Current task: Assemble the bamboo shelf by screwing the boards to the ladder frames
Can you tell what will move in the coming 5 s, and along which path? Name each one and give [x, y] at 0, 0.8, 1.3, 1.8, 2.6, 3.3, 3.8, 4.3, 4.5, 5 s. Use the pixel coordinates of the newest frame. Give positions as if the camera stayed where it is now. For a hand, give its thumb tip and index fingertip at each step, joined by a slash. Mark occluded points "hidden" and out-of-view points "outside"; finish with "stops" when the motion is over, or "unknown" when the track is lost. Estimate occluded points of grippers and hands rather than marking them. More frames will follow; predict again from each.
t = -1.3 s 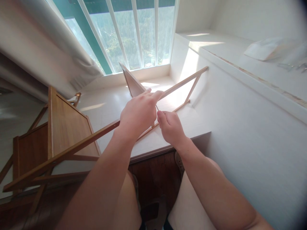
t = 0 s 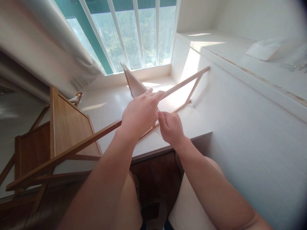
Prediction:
right hand: [159, 112]/[161, 125] [160, 111]/[163, 125] [159, 110]/[163, 124] [160, 109]/[166, 124] [162, 110]/[169, 123] [162, 109]/[167, 124] [160, 111]/[165, 125] stops

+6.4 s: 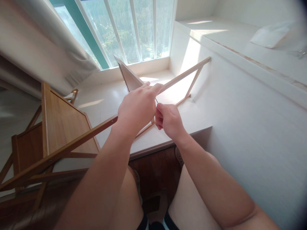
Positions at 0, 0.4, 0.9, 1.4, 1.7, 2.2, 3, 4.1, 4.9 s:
right hand: [158, 103]/[163, 119] [161, 103]/[168, 117] [159, 105]/[165, 118] [158, 104]/[162, 122] [158, 103]/[163, 122] [158, 104]/[164, 120] [161, 102]/[168, 115] [160, 104]/[168, 117] [158, 104]/[162, 118]

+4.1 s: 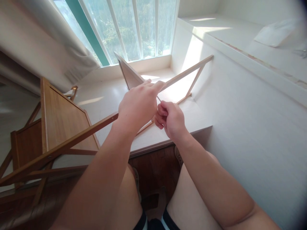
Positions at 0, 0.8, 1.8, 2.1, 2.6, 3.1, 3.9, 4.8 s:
right hand: [161, 101]/[169, 115] [159, 102]/[163, 116] [160, 103]/[165, 117] [157, 102]/[164, 118] [159, 100]/[164, 118] [162, 100]/[168, 114] [159, 102]/[164, 118] [160, 102]/[165, 116]

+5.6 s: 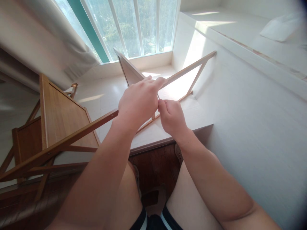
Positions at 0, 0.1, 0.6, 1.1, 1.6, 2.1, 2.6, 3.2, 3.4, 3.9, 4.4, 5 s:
right hand: [158, 99]/[164, 115] [157, 99]/[164, 115] [159, 98]/[164, 115] [162, 95]/[168, 110] [162, 97]/[170, 110] [160, 99]/[168, 112] [161, 99]/[167, 113] [159, 97]/[164, 114] [159, 96]/[165, 112] [162, 94]/[170, 109] [162, 96]/[170, 111] [163, 93]/[172, 108]

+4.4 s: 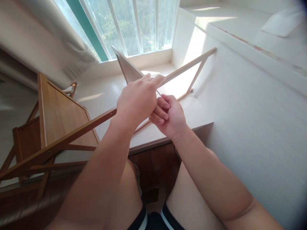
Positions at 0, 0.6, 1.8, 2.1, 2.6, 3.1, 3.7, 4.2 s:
right hand: [160, 94]/[169, 109] [162, 91]/[171, 106] [156, 96]/[164, 111] [160, 93]/[169, 108] [161, 95]/[172, 108] [159, 93]/[169, 108] [153, 97]/[162, 114] [156, 96]/[163, 114]

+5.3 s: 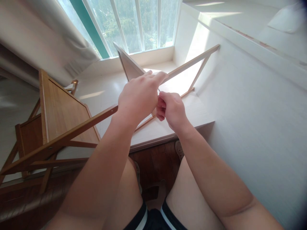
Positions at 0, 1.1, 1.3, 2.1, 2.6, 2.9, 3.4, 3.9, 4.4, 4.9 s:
right hand: [160, 92]/[169, 106] [162, 91]/[169, 106] [161, 91]/[169, 107] [163, 87]/[174, 102] [158, 93]/[167, 108] [154, 93]/[166, 109] [155, 94]/[166, 109] [158, 93]/[167, 107] [162, 89]/[172, 104] [160, 91]/[167, 107]

